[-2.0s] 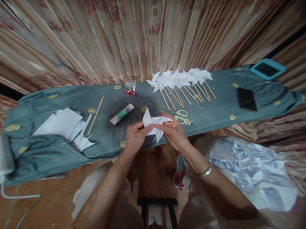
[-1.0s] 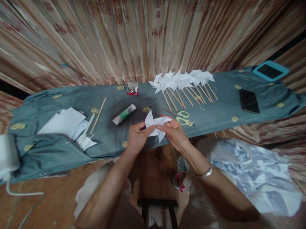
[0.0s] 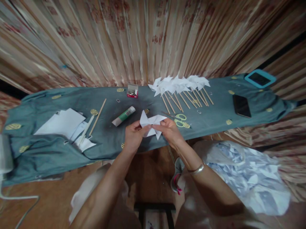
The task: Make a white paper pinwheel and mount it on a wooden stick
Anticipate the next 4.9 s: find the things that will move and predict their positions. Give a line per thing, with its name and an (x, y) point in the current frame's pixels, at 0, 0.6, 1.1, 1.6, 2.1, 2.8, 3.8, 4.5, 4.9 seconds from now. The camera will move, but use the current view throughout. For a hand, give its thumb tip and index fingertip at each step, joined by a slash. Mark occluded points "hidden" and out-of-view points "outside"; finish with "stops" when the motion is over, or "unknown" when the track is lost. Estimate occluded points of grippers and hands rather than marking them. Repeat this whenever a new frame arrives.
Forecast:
white paper pinwheel: (152, 126) (154, 126) (153, 124) (150, 120) (145, 116) (144, 118) (145, 126) stops
left hand: (153, 126)/(150, 123) (157, 126)/(152, 123) (156, 124)/(151, 122) (152, 120)/(148, 118) (147, 116)/(144, 113) (147, 118)/(144, 117) (147, 125)/(143, 121) stops
right hand: (151, 126)/(153, 119) (156, 127)/(157, 120) (154, 124)/(155, 118) (151, 119)/(152, 114) (147, 116)/(149, 111) (145, 118)/(147, 113) (145, 126)/(148, 120) stops

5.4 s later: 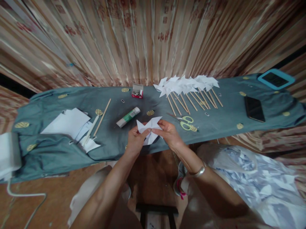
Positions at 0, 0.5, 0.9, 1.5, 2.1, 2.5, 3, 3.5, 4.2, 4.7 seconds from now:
white paper pinwheel: (150, 129) (150, 129) (149, 129) (149, 129) (152, 131) (153, 131) (158, 132) (159, 130) stops
left hand: (154, 129)/(150, 125) (153, 129)/(149, 126) (153, 129)/(149, 126) (152, 128)/(149, 125) (155, 131)/(152, 128) (154, 131)/(150, 128) (148, 129)/(147, 127) (137, 127)/(137, 126) (140, 126)/(140, 125) (132, 124)/(133, 123)
right hand: (151, 130)/(154, 124) (150, 130)/(153, 124) (150, 130)/(152, 124) (150, 129)/(153, 123) (152, 132)/(154, 125) (154, 133)/(156, 125) (159, 132)/(161, 126) (160, 131)/(163, 124) stops

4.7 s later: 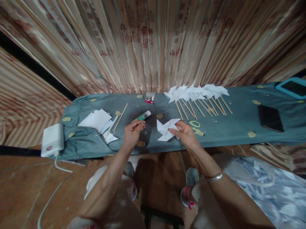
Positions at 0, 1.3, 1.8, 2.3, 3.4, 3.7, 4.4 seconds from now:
white paper pinwheel: (167, 129) (168, 151) (162, 145) (158, 142) (158, 142) (161, 142) (160, 138)
wooden stick: (120, 117) (158, 153) (159, 153) (159, 155) (160, 157) (160, 156) (157, 161)
left hand: (144, 122)/(145, 122) (161, 152)/(161, 154) (158, 152)/(160, 158) (158, 152)/(158, 161) (157, 155)/(157, 163) (158, 154)/(158, 162) (161, 151)/(161, 153)
right hand: (168, 129)/(171, 124) (170, 150)/(171, 142) (166, 145)/(166, 140) (166, 143)/(161, 137) (166, 144)/(162, 136) (164, 142)/(165, 136) (161, 140)/(162, 135)

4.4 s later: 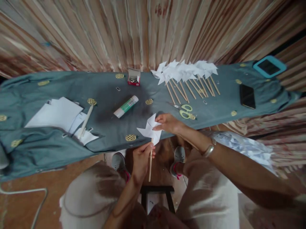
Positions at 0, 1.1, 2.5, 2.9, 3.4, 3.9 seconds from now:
white paper pinwheel: (152, 129) (154, 127) (173, 96) (177, 97) (169, 110) (162, 125)
wooden stick: (151, 155) (150, 154) (161, 120) (165, 121) (162, 137) (159, 153)
left hand: (155, 144)/(154, 145) (156, 147)/(154, 143) (166, 120)/(162, 117) (170, 121)/(166, 118) (169, 135)/(163, 131) (164, 151)/(160, 147)
right hand: (153, 131)/(154, 126) (152, 129)/(157, 123) (177, 95)/(180, 92) (179, 96)/(181, 94) (169, 110)/(170, 104) (161, 127)/(163, 121)

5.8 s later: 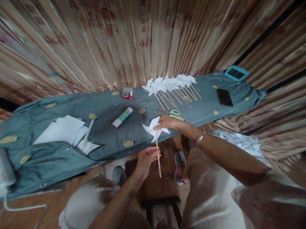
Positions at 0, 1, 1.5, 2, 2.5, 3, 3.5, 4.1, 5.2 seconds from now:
white paper pinwheel: (155, 129) (149, 101) (149, 100) (155, 102) (158, 103) (158, 102) (156, 101) (154, 100) (157, 105)
wooden stick: (158, 153) (151, 123) (150, 122) (153, 123) (154, 124) (154, 124) (153, 123) (152, 122) (154, 125)
left hand: (161, 150)/(158, 148) (154, 123)/(151, 122) (153, 122)/(150, 120) (156, 124)/(153, 122) (157, 126)/(155, 123) (157, 125)/(155, 123) (157, 124)/(153, 122) (156, 123)/(152, 121) (156, 127)/(154, 125)
right hand: (151, 130)/(154, 127) (153, 107)/(155, 113) (155, 107)/(154, 120) (167, 101)/(167, 100) (164, 103)/(167, 99) (164, 105)/(163, 105) (165, 100)/(164, 108) (157, 107)/(157, 115) (177, 96)/(177, 93)

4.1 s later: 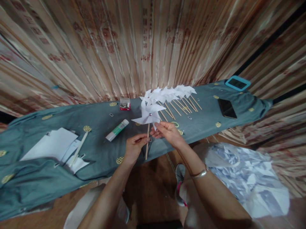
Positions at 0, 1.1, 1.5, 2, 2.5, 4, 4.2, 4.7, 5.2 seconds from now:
white paper pinwheel: (150, 114) (154, 119) (156, 119) (153, 118) (152, 117) (149, 115) (148, 115) (153, 118) (151, 117)
right hand: (152, 123)/(153, 130) (174, 110)/(175, 107) (167, 114)/(165, 112) (163, 116)/(163, 115) (162, 118)/(163, 119) (145, 127)/(148, 135) (150, 127)/(153, 135) (163, 117)/(163, 117) (159, 120)/(161, 120)

